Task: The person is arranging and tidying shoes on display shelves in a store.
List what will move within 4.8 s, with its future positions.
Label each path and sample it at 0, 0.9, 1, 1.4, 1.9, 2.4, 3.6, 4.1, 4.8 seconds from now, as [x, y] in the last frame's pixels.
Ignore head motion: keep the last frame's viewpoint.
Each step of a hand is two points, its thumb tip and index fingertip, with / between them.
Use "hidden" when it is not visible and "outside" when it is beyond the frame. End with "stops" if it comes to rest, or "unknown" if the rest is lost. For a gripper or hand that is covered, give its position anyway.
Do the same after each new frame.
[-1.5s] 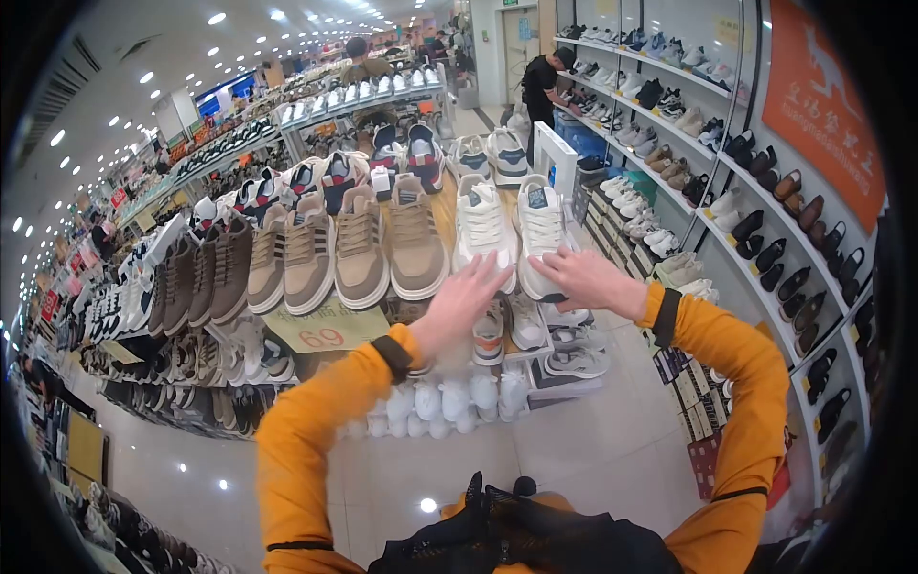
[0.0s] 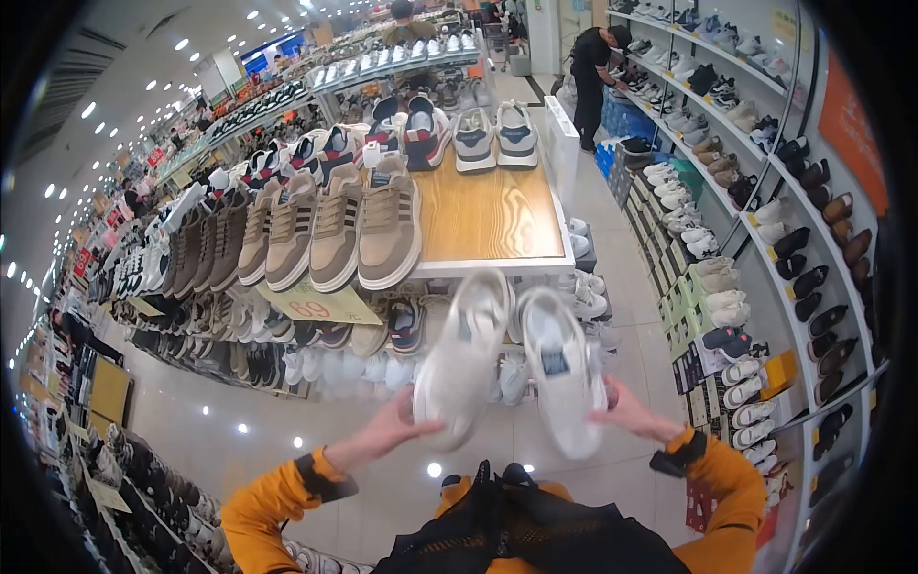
white sneaker: [462, 359] [482, 314] [483, 315] [479, 295] stops
white sneaker: [561, 370] [521, 314] [518, 312] [519, 298] stops
beige striped sneaker: [336, 227] [336, 227] [336, 227] [336, 227] [336, 227] [336, 227] [336, 228] [322, 252] [356, 354]
beige striped sneaker: [389, 222] [389, 222] [389, 222] [389, 222] [389, 222] [389, 222] [389, 221] [393, 240] [433, 353]
left hand: [442, 421]/[431, 384] [481, 327]/[480, 304] [482, 325]/[480, 305] [470, 354]/[466, 329] [406, 336]/[415, 308] [259, 363]/[256, 343] [363, 234]/[315, 190] [345, 257]/[301, 222] [370, 390]/[334, 350]
right hand: [583, 411]/[584, 377] [531, 304]/[529, 301] [528, 297]/[536, 306] [541, 345]/[548, 318] [489, 299]/[494, 281] [497, 383]/[507, 389] [364, 229]/[422, 183] [372, 250]/[412, 209] [430, 379]/[455, 336]

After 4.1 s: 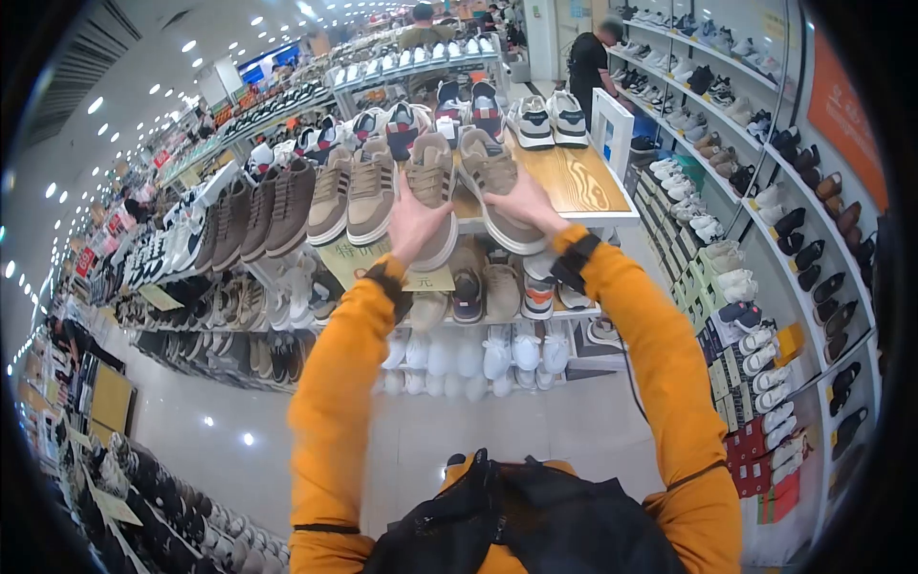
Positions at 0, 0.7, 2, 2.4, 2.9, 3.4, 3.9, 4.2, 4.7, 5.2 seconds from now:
beige striped sneaker: [429, 201] [457, 307] [470, 280] [466, 265] stops
beige striped sneaker: [498, 191] [529, 300] [504, 278] [503, 269] [500, 262] stops
beige striped sneaker: [330, 195] [330, 195] [330, 195] [330, 195] [330, 195] [330, 195] [326, 196] [337, 197] [319, 206] [301, 301]
beige striped sneaker: [370, 191] [370, 191] [370, 191] [370, 191] [370, 191] [370, 191] [363, 193] [361, 193] [364, 206] [382, 286]
left hand: [453, 205]/[400, 176] [471, 342]/[430, 305] [485, 255]/[475, 245] [482, 239]/[465, 246] [512, 295]/[496, 274] [391, 281]/[373, 252] [344, 204]/[313, 183] [352, 204]/[321, 178] [332, 222]/[298, 192] [317, 322]/[279, 280]
right hand: [481, 198]/[509, 168] [534, 321]/[548, 282] [484, 250]/[494, 236] [494, 247]/[524, 233] [517, 293]/[535, 266] [465, 296]/[470, 257] [345, 192]/[376, 147] [347, 196]/[385, 152] [344, 212]/[384, 171] [374, 298]/[409, 248]

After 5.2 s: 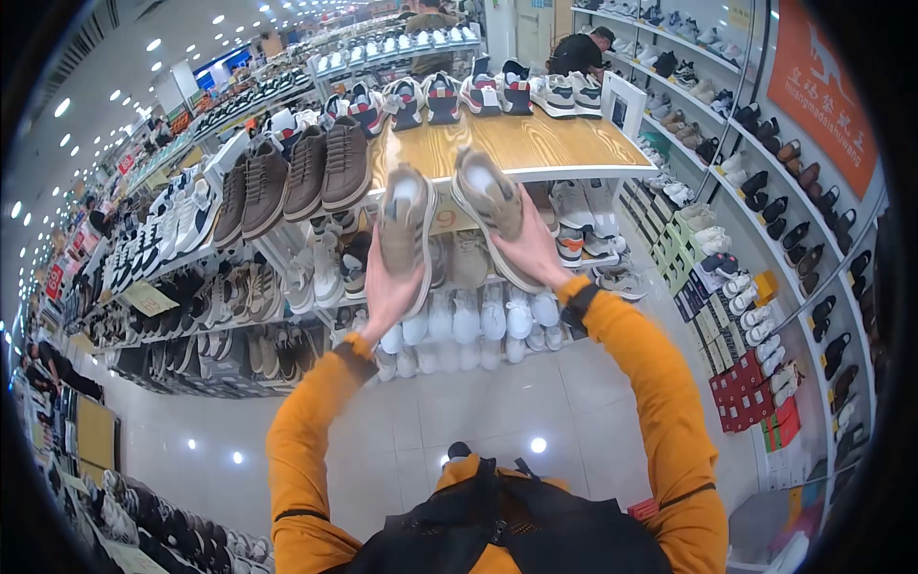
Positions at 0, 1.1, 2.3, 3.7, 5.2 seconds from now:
beige striped sneaker: [404, 237] [425, 240] [427, 262] hidden hidden
beige striped sneaker: [496, 215] [474, 230] [470, 246] hidden hidden
dark brown sneaker: [306, 174] [306, 174] [306, 174] [307, 170] [354, 320]
dark brown sneaker: [346, 164] [346, 164] [346, 164] [349, 159] [417, 306]
left hand: [425, 258]/[378, 215] [434, 222]/[416, 214] [439, 237]/[430, 235] [316, 174]/[286, 165] [367, 332]/[329, 318]
right hand: [492, 226]/[522, 179] [452, 209]/[472, 195] [454, 237]/[473, 212] [328, 168]/[364, 136] [404, 313]/[431, 287]

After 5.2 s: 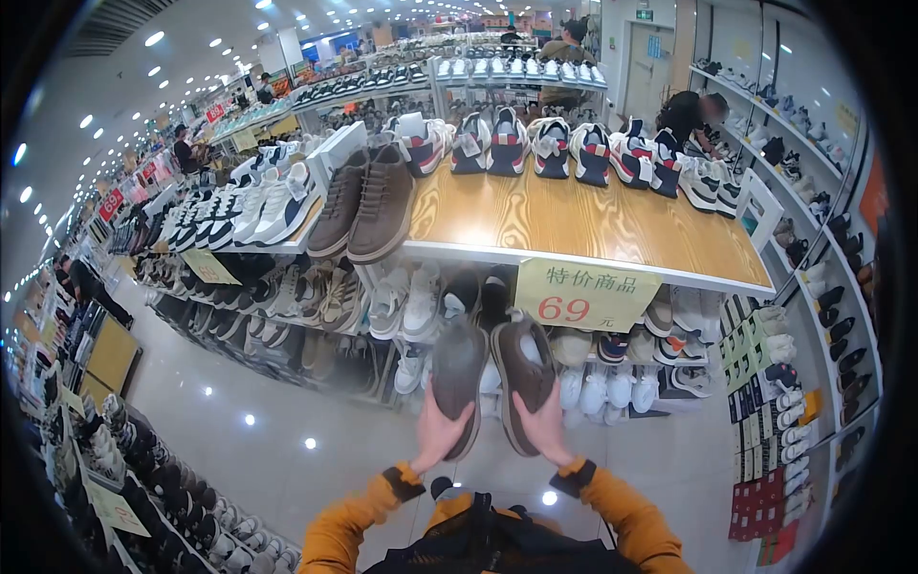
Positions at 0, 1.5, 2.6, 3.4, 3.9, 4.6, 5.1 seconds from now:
dark brown sneaker: [458, 385] [462, 296] hidden hidden [453, 290] stops
dark brown sneaker: [526, 383] [501, 305] hidden hidden [490, 302] stops
dark brown sneaker: [339, 205] [339, 205] [332, 203] [310, 218] [314, 353] [374, 285] [384, 290]
dark brown sneaker: [382, 204] [382, 204] [380, 200] [362, 216] [372, 369] [418, 293] [420, 301]
left hand: [471, 404]/[431, 375] [473, 301]/[441, 282] [335, 234]/[313, 208] [320, 266]/[296, 237] [309, 394]/[295, 359] [384, 289]/[367, 268] [395, 290]/[377, 273]
right hand: [517, 395]/[551, 372] [487, 299]/[526, 285] [354, 217]/[403, 194] [346, 246]/[380, 218] [353, 392]/[384, 371] [406, 278]/[437, 261] [406, 280]/[426, 267]

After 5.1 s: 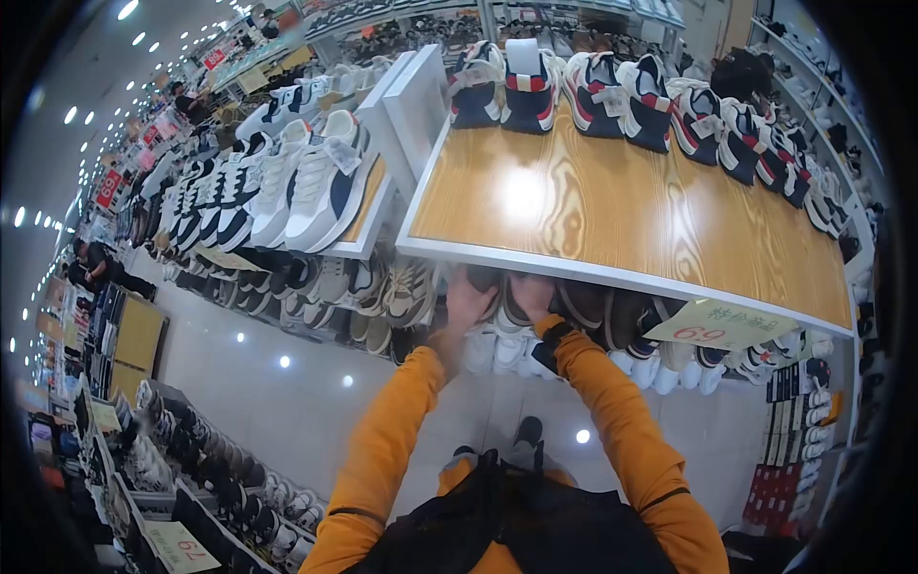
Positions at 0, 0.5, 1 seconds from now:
left hand: [495, 286]/[467, 262] [464, 325]/[454, 296] [294, 338]/[299, 323]
right hand: [506, 270]/[530, 251] [522, 320]/[559, 302] [291, 331]/[288, 312]

